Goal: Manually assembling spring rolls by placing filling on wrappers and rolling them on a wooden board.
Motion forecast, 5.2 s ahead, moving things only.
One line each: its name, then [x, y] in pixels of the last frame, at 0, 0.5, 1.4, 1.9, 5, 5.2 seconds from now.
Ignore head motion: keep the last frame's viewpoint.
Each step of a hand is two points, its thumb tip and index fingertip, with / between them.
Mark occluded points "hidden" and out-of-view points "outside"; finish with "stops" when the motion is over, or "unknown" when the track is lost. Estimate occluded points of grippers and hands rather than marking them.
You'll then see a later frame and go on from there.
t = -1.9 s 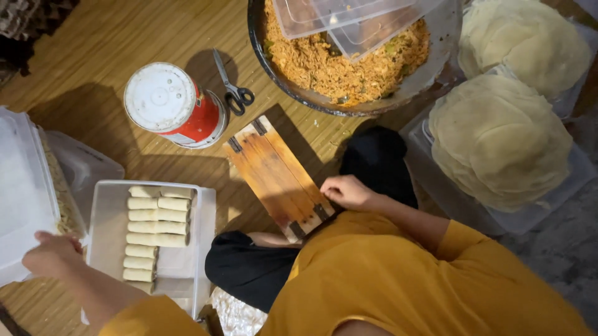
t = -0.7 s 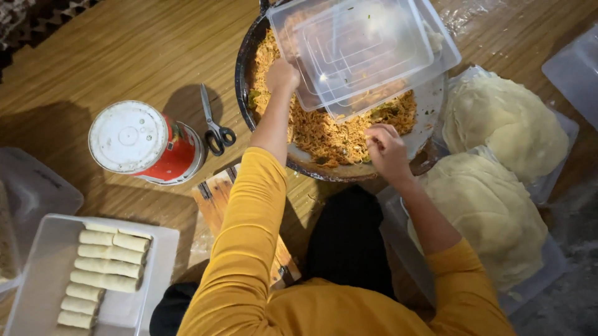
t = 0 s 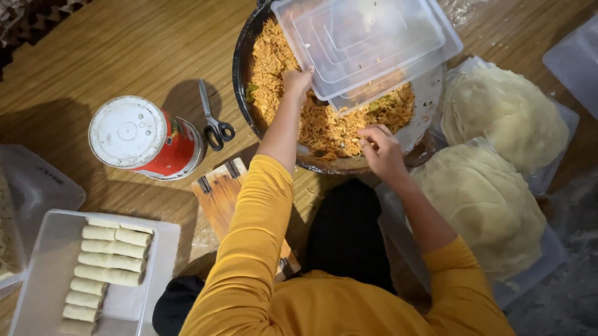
clear rectangular plastic lid: [360, 39] [329, 38] [263, 126] [225, 208] hidden hidden
left hand: [315, 70]/[304, 77] [274, 54]/[276, 58] [225, 141]/[230, 141] [216, 197]/[219, 194] unknown
right hand: [361, 140]/[358, 133] [450, 69]/[456, 68] [258, 119]/[252, 101] [240, 170]/[202, 166] [499, 207]/[498, 200] [492, 205]/[490, 203]

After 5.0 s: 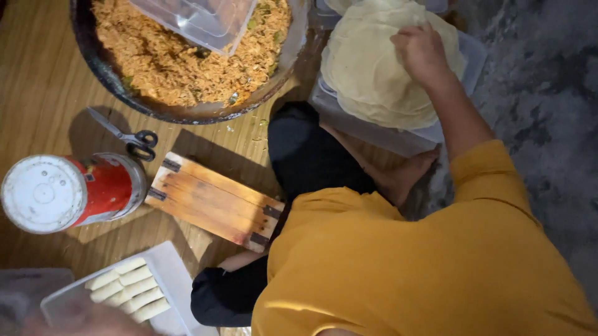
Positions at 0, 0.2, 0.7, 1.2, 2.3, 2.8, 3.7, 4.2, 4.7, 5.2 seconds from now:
round spring roll wrapper: [383, 58] [385, 61] [384, 63] [434, 90] [179, 240] [193, 227] [208, 210] [206, 209] [208, 211] [213, 206]
right hand: [401, 47]/[397, 42] [396, 50]/[395, 51] [403, 57]/[401, 55] [466, 77]/[466, 75] [197, 224]/[190, 218] [194, 196]/[191, 199] [234, 195]/[225, 203] [209, 185]/[210, 181] [207, 189]/[203, 175] [207, 177]/[216, 173]

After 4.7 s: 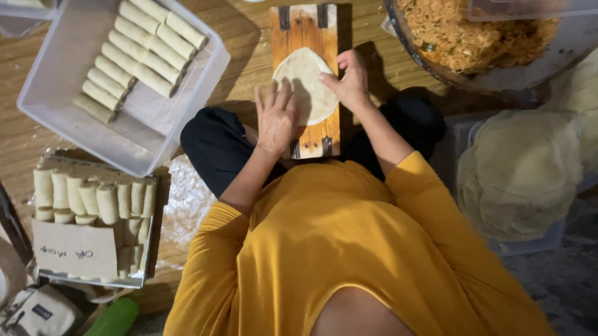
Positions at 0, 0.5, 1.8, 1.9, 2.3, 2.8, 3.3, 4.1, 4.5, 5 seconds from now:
portion of orange shredded filling: hidden hidden hidden [426, 23] [400, 18] [294, 109] [304, 105] [301, 105] [306, 106] [307, 103]
left hand: [297, 107]/[294, 92] [328, 72]/[328, 58] [270, 96]/[261, 90] [270, 94]/[267, 96] [268, 98]/[267, 100] [268, 103]/[267, 99] [292, 111]/[295, 97] [286, 113]/[286, 106] [297, 120]/[297, 99] [296, 110]/[294, 102]
right hand: [324, 72]/[340, 60] [337, 64]/[342, 71] [414, 26]/[413, 20] [416, 18]/[418, 8] [402, 18]/[403, 10] [301, 110]/[297, 107] [315, 101]/[315, 101] [314, 102]/[310, 105] [317, 110]/[310, 101] [409, 13]/[415, 10]

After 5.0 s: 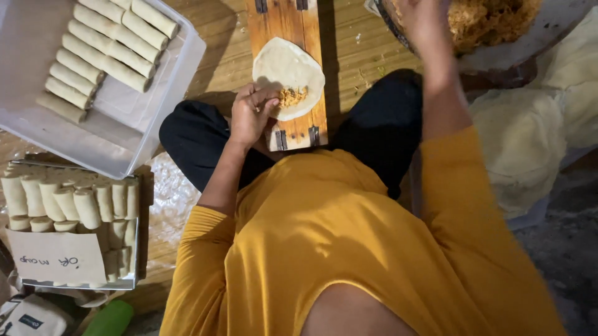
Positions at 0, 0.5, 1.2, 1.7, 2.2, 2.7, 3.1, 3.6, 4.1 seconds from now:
left hand: [279, 104]/[276, 95] [265, 105]/[261, 104] [275, 115]/[273, 108] [280, 117]/[280, 113] [290, 120]/[282, 107] [279, 100]/[278, 97] [278, 100]/[274, 92] [307, 124]/[299, 93] [310, 123]/[306, 95]
right hand: outside outside [300, 95]/[299, 91] [302, 96]/[296, 90] [297, 108]/[298, 107] [305, 98]/[303, 91] [303, 95]/[304, 78] [308, 72]/[310, 49] [419, 20]/[422, 13]

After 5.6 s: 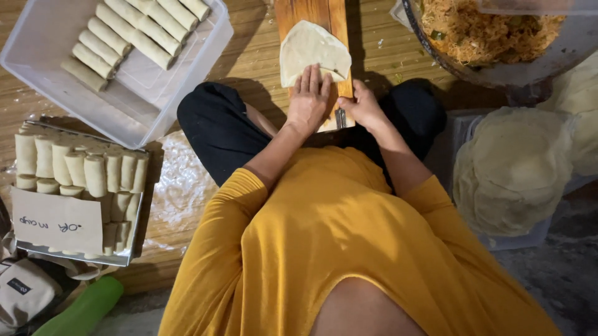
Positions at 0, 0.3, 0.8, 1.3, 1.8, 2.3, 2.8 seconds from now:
hinged wooden board: [315, 55] [316, 58] [302, 52] [307, 49] stops
round spring roll wrapper: [315, 54] [315, 56] [295, 51] [299, 48] [300, 47] stops
left hand: [326, 113]/[327, 73] [319, 109]/[333, 76] [311, 92]/[316, 65] [320, 86]/[320, 67] [315, 43]/[311, 49] [314, 43]/[316, 35] [287, 56]/[292, 32]
right hand: [338, 98]/[344, 86] [340, 105]/[347, 96] [318, 111]/[331, 89] [339, 100]/[349, 72] [329, 76]/[327, 72] [320, 79]/[321, 72] [322, 78]/[322, 73]

